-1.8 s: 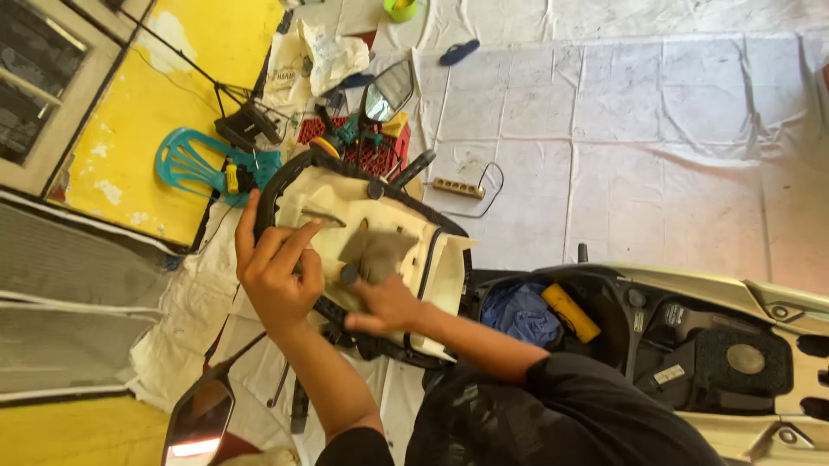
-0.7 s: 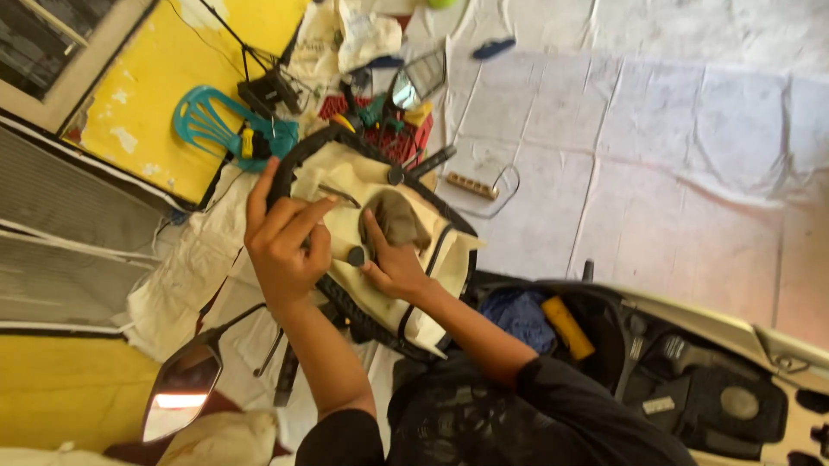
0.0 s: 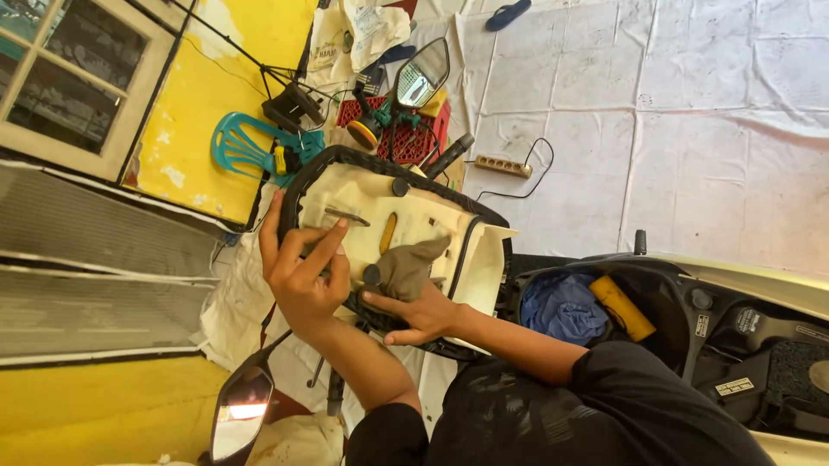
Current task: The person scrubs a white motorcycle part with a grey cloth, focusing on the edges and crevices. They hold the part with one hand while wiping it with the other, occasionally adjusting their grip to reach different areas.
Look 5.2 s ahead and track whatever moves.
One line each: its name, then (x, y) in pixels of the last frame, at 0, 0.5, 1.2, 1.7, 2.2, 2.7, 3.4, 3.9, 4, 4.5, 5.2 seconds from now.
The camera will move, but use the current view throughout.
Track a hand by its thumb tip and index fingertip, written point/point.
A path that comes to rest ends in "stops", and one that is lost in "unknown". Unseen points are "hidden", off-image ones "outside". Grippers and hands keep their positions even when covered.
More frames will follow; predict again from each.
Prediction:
grey cloth: (409, 267) (402, 267) (411, 256) (409, 256) (421, 256) (408, 245) (406, 239) (412, 254) (412, 242) (408, 251) (435, 247)
motorcycle seat with white underside: (391, 246) (372, 244) (380, 234) (380, 225) (394, 243) (386, 247) (382, 239) (394, 251) (394, 254) (387, 246) (414, 252)
left hand: (332, 236)/(349, 222) (327, 248)/(338, 229) (344, 247)/(353, 223) (339, 242)/(348, 214) (355, 242)/(358, 221) (364, 253)/(353, 218) (373, 279)/(358, 252) (380, 264)/(373, 254) (376, 258)/(370, 253) (379, 255)/(361, 252) (403, 269)/(392, 255)
right hand: (386, 340)/(361, 297) (390, 328)/(372, 298) (383, 322)/(374, 267) (385, 325)/(375, 274) (380, 313)/(374, 237) (379, 305)/(375, 244) (369, 297)/(372, 239) (380, 312)/(379, 257) (383, 294)/(378, 240) (382, 304)/(372, 259) (396, 308)/(390, 258)

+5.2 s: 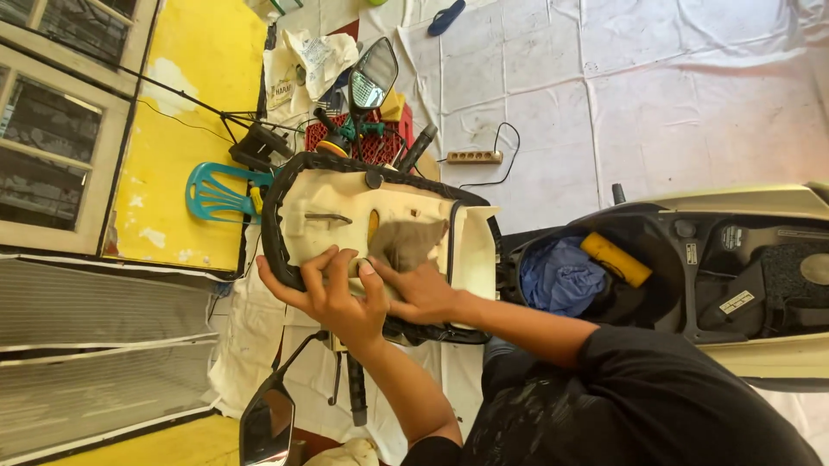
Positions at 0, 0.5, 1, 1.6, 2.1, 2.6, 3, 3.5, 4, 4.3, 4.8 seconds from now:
grey cloth: (408, 242) (399, 244) (388, 246) (402, 232) (384, 225) (386, 235) (408, 257) (404, 253) (403, 242) (394, 217) (389, 216)
motorcycle seat with white underside: (378, 242) (354, 237) (348, 242) (354, 243) (342, 239) (340, 239) (368, 244) (365, 242) (346, 240) (345, 242) (339, 239)
left hand: (371, 259)/(360, 250) (363, 267)/(349, 248) (348, 265)/(341, 250) (360, 272)/(347, 252) (355, 269)/(340, 250) (353, 263)/(341, 247) (368, 267)/(352, 246) (365, 264)/(349, 245) (355, 252)/(344, 244) (356, 260)/(345, 240) (356, 262)/(343, 239)
right hand: (385, 308)/(369, 262) (379, 317)/(364, 268) (363, 302)/(372, 290) (378, 290)/(370, 242) (362, 277)/(351, 228) (361, 290)/(349, 240) (383, 321)/(371, 278) (374, 311)/(361, 265) (376, 298)/(380, 287) (370, 274)/(363, 218) (370, 277)/(359, 226)

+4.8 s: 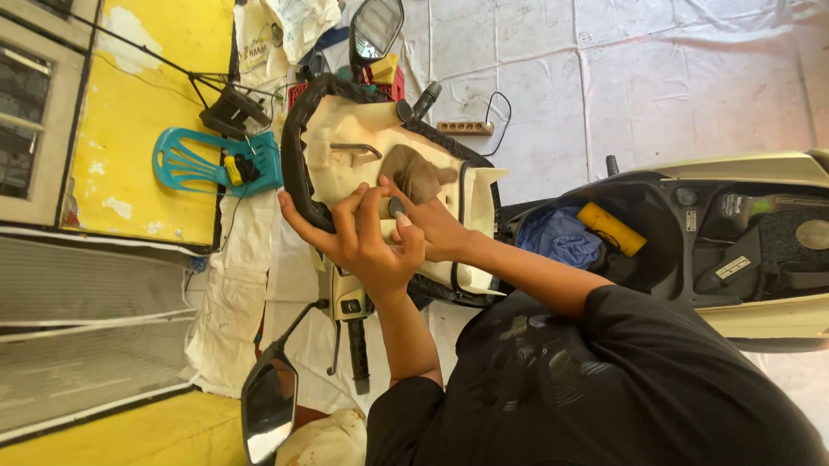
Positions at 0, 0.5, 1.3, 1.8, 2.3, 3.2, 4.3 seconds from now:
grey cloth: (414, 173) (410, 180) (407, 193) (405, 185) (417, 213) (423, 213) (404, 185)
left hand: (411, 208)/(389, 185) (405, 205)/(385, 190) (400, 208)/(379, 196) (399, 200)/(379, 195) (399, 207)/(381, 196) (397, 199)/(381, 194) (406, 208)/(382, 190)
right hand: (393, 239)/(381, 184) (392, 240)/(373, 192) (389, 254)/(383, 242) (385, 245)/(396, 240) (398, 272)/(403, 268) (404, 277)/(388, 251) (389, 237)/(375, 216)

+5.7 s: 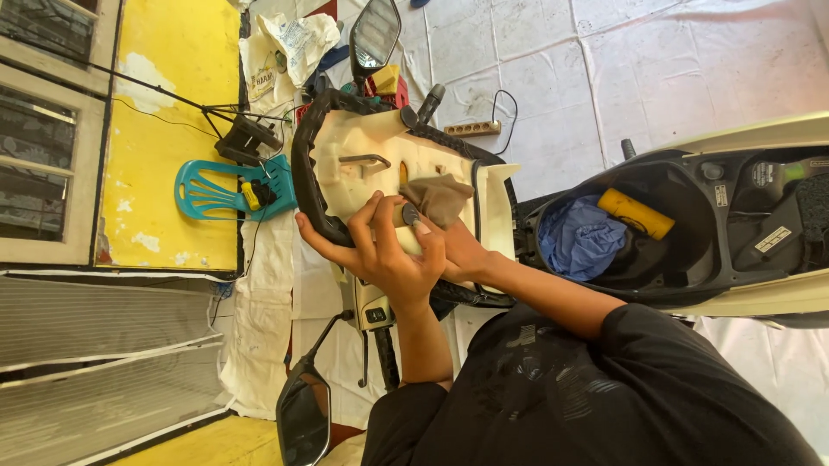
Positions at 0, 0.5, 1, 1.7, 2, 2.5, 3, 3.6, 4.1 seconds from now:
grey cloth: (438, 199) (447, 217) (450, 215) (434, 214) (446, 225) (444, 211) (443, 219) (441, 206) (446, 200)
left hand: (429, 218)/(402, 197) (424, 216)/(401, 199) (431, 221)/(406, 192) (418, 209)/(402, 192) (415, 217)/(400, 194) (411, 215)/(395, 192) (413, 212)/(397, 201) (424, 201)/(400, 201) (417, 203)/(401, 202)
right hand: (424, 257)/(401, 222) (428, 284)/(411, 248) (439, 288)/(421, 249) (417, 283)/(402, 246) (432, 285)/(418, 248) (432, 271)/(410, 238) (434, 288)/(413, 252) (430, 271)/(416, 246) (429, 249)/(409, 207)

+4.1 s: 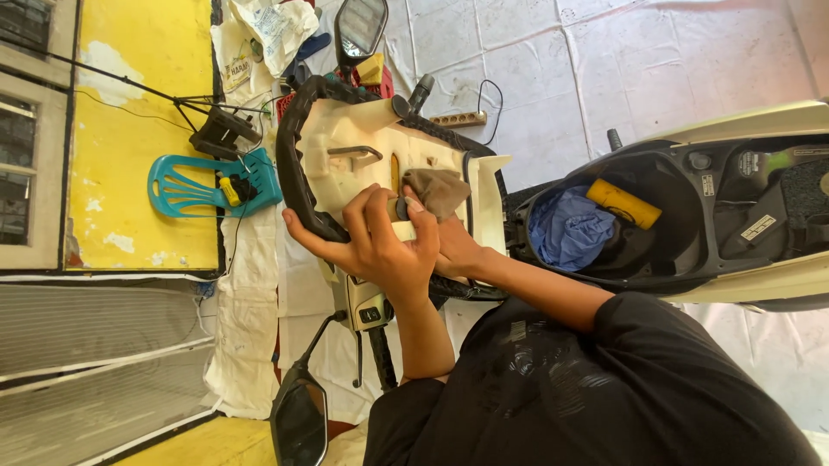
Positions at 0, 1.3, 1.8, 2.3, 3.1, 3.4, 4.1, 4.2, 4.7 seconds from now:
grey cloth: (438, 190) (429, 205) (434, 200) (430, 213) (451, 213) (451, 213) (444, 195) (446, 208) (442, 201)
motorcycle seat with white underside: (391, 184) (390, 233) (389, 222) (370, 207) (413, 186) (412, 179) (400, 171) (397, 168) (389, 168)
left hand: (411, 194)/(395, 192) (394, 224)/(386, 224) (400, 225)/(387, 217) (391, 219)/(368, 200) (407, 207)/(391, 197) (414, 186)/(396, 197) (403, 180)/(389, 189) (399, 179)/(386, 189) (396, 183)/(380, 189)
right hand: (422, 240)/(400, 198) (414, 249)/(394, 200) (405, 245)/(398, 178) (405, 261)/(401, 244) (427, 275)/(412, 219) (428, 280)/(409, 221) (428, 252)/(412, 203) (437, 280)/(413, 234) (428, 258)/(404, 214)

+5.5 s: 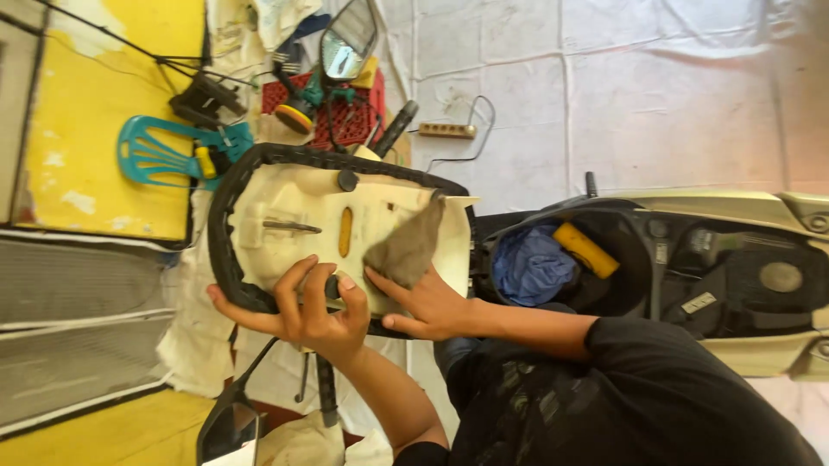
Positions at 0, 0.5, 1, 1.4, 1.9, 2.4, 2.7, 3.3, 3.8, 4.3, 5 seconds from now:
grey cloth: (408, 246) (407, 255) (402, 247) (397, 258) (379, 233) (383, 254) (389, 256) (387, 256) (368, 245) (377, 263) (364, 244)
motorcycle seat with white underside: (345, 239) (355, 241) (347, 241) (340, 242) (325, 248) (321, 247) (327, 250) (342, 238) (349, 241) (336, 246) (346, 242)
left hand: (349, 274)/(336, 265) (351, 278)/(337, 269) (348, 275)/(331, 267) (348, 264)/(322, 268) (327, 252)/(316, 276) (328, 252)/(318, 265) (344, 258)/(318, 280) (344, 255)/(324, 272) (340, 248)/(328, 269) (333, 259)/(329, 277) (338, 255)/(340, 271)
right hand: (388, 322)/(369, 273) (386, 325)/(369, 277) (383, 303)/(367, 257) (381, 319)/(365, 271) (358, 285)/(351, 229) (365, 306)/(351, 260) (374, 332)/(355, 283) (371, 331)/(345, 277) (381, 320)/(342, 288) (370, 347)/(345, 308) (365, 316)/(341, 296)

